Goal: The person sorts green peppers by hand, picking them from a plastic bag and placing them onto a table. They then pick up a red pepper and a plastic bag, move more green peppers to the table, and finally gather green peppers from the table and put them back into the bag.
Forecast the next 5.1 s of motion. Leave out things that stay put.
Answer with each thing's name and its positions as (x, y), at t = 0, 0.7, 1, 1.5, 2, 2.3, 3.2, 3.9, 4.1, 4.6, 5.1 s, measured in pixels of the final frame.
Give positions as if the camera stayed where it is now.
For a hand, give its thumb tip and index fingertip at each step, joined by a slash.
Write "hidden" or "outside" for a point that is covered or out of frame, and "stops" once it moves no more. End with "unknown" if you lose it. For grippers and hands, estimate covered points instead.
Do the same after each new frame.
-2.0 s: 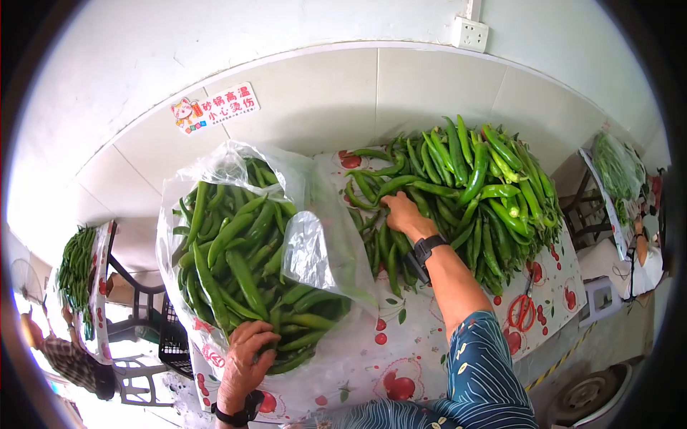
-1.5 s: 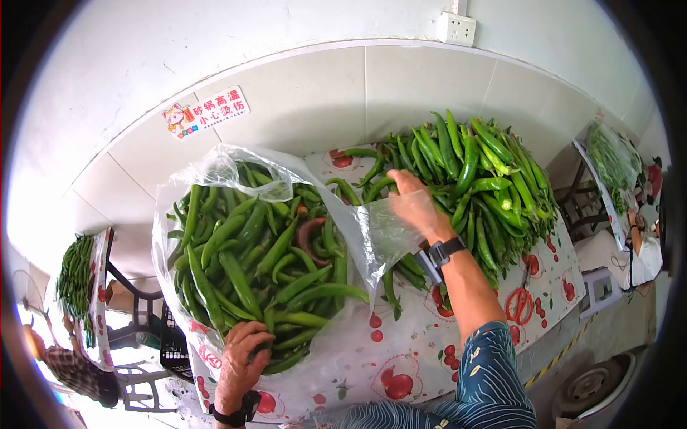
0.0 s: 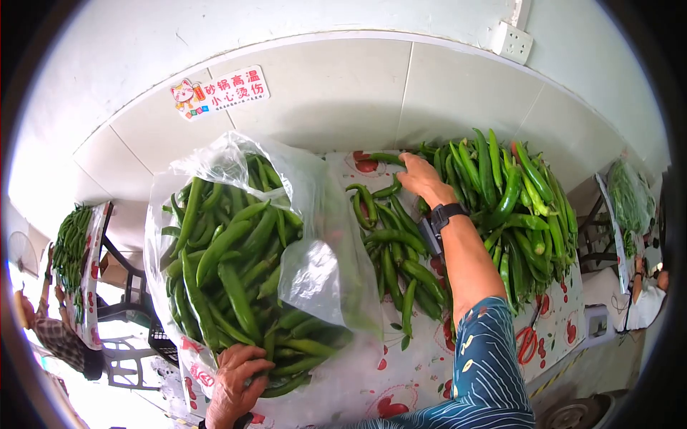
small green pepper: (388, 159) (385, 178) (406, 223) hidden hidden hidden hidden hidden hidden hidden hidden
curved green pepper: hidden hidden (413, 172) (411, 172) (404, 173) (399, 174) (422, 231) hidden hidden hidden hidden
right hand: (400, 175)/(403, 158) (398, 179)/(390, 171) (420, 217)/(406, 210) (422, 188)/(419, 179) (411, 173)/(410, 168) (409, 177)/(400, 164) (374, 268)/(371, 250) (363, 236)/(359, 225) (365, 231)/(362, 222) (393, 208)/(398, 196) (455, 260)/(459, 242)

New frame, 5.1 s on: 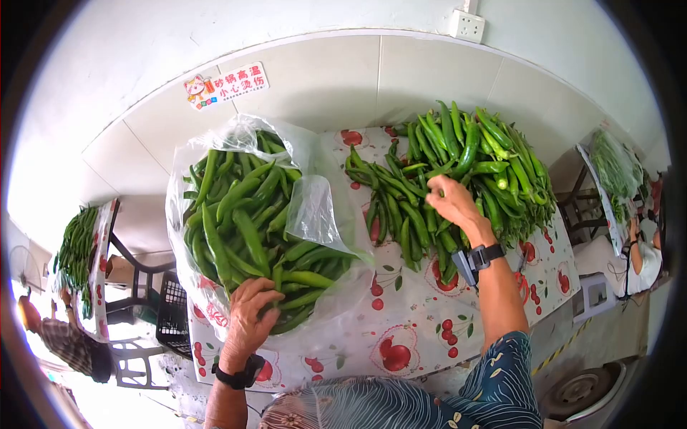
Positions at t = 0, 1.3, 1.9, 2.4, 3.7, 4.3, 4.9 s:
large bright green pepper: hidden hidden (403, 152) (438, 206) (423, 221) stops
slender green pepper: hidden hidden hidden hidden hidden (389, 141) (403, 166)
right hand: (429, 198)/(432, 185) (387, 166)/(384, 153) (407, 141)/(400, 130) (428, 173)/(420, 162) (393, 151)/(392, 141) (397, 145)/(388, 129) (445, 85)/(439, 82)

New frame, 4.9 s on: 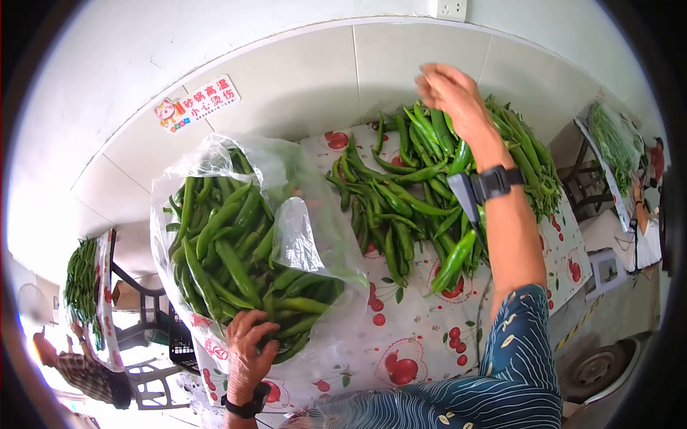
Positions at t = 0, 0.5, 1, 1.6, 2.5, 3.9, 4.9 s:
large bright green pepper: (455, 261) (455, 261) (436, 243) (391, 190) (371, 189) (371, 189) (357, 183)
right hand: (430, 74)/(423, 70) (414, 172)/(410, 167) (427, 285)/(430, 256) (413, 221)/(405, 199) (390, 172)/(388, 171) (402, 177)/(396, 164) (370, 190)/(368, 173)

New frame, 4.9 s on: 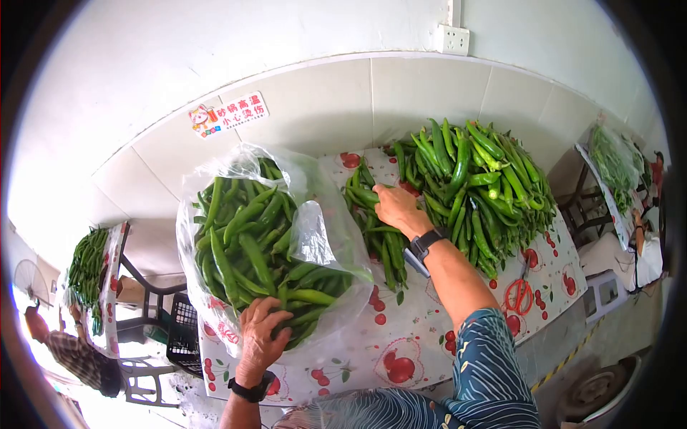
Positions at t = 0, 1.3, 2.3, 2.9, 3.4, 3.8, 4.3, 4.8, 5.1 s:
clear plastic bag of green peppers: (270, 249) (270, 249) (274, 257) (258, 272) (255, 263) (259, 264) (269, 265) (282, 262) (275, 257)
large bright green pepper: (367, 196) (396, 215) stops
short green pepper: hidden hidden hidden (313, 314) (249, 235) (286, 236) hidden hidden hidden
left hand: (287, 332)/(287, 317) (288, 340)/(289, 324) (304, 367)/(306, 351) (314, 343)/(309, 319) (240, 277)/(242, 250) (280, 255)/(282, 235) (320, 330)/(329, 305) (352, 334)/(364, 300) (347, 336)/(358, 307)
right hand: (379, 202)/(377, 188) (417, 313)/(423, 289) (416, 222)/(419, 210) (311, 336)/(312, 319) (332, 243)/(336, 231) (401, 210)/(400, 206) (391, 212)/(386, 206) (374, 236)/(370, 226) (343, 286)/(330, 270)

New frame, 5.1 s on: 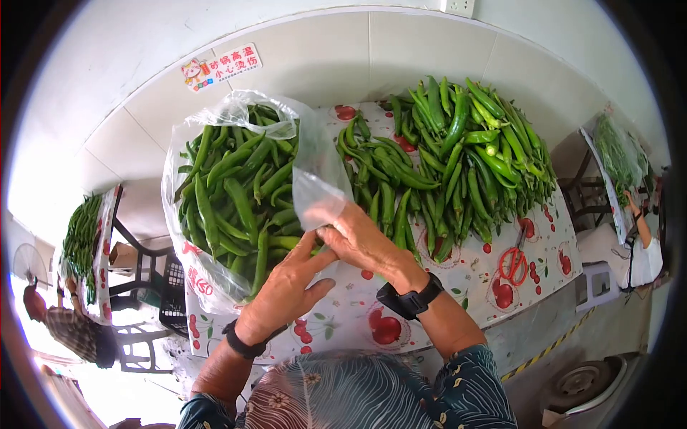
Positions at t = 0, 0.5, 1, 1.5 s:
left hand: (327, 285)/(339, 253) (293, 259)/(289, 220) (287, 272)/(287, 241) (289, 273)/(290, 246)
right hand: (325, 231)/(312, 213) (330, 254)/(320, 241) (362, 186)/(357, 182) (359, 158)/(358, 156)

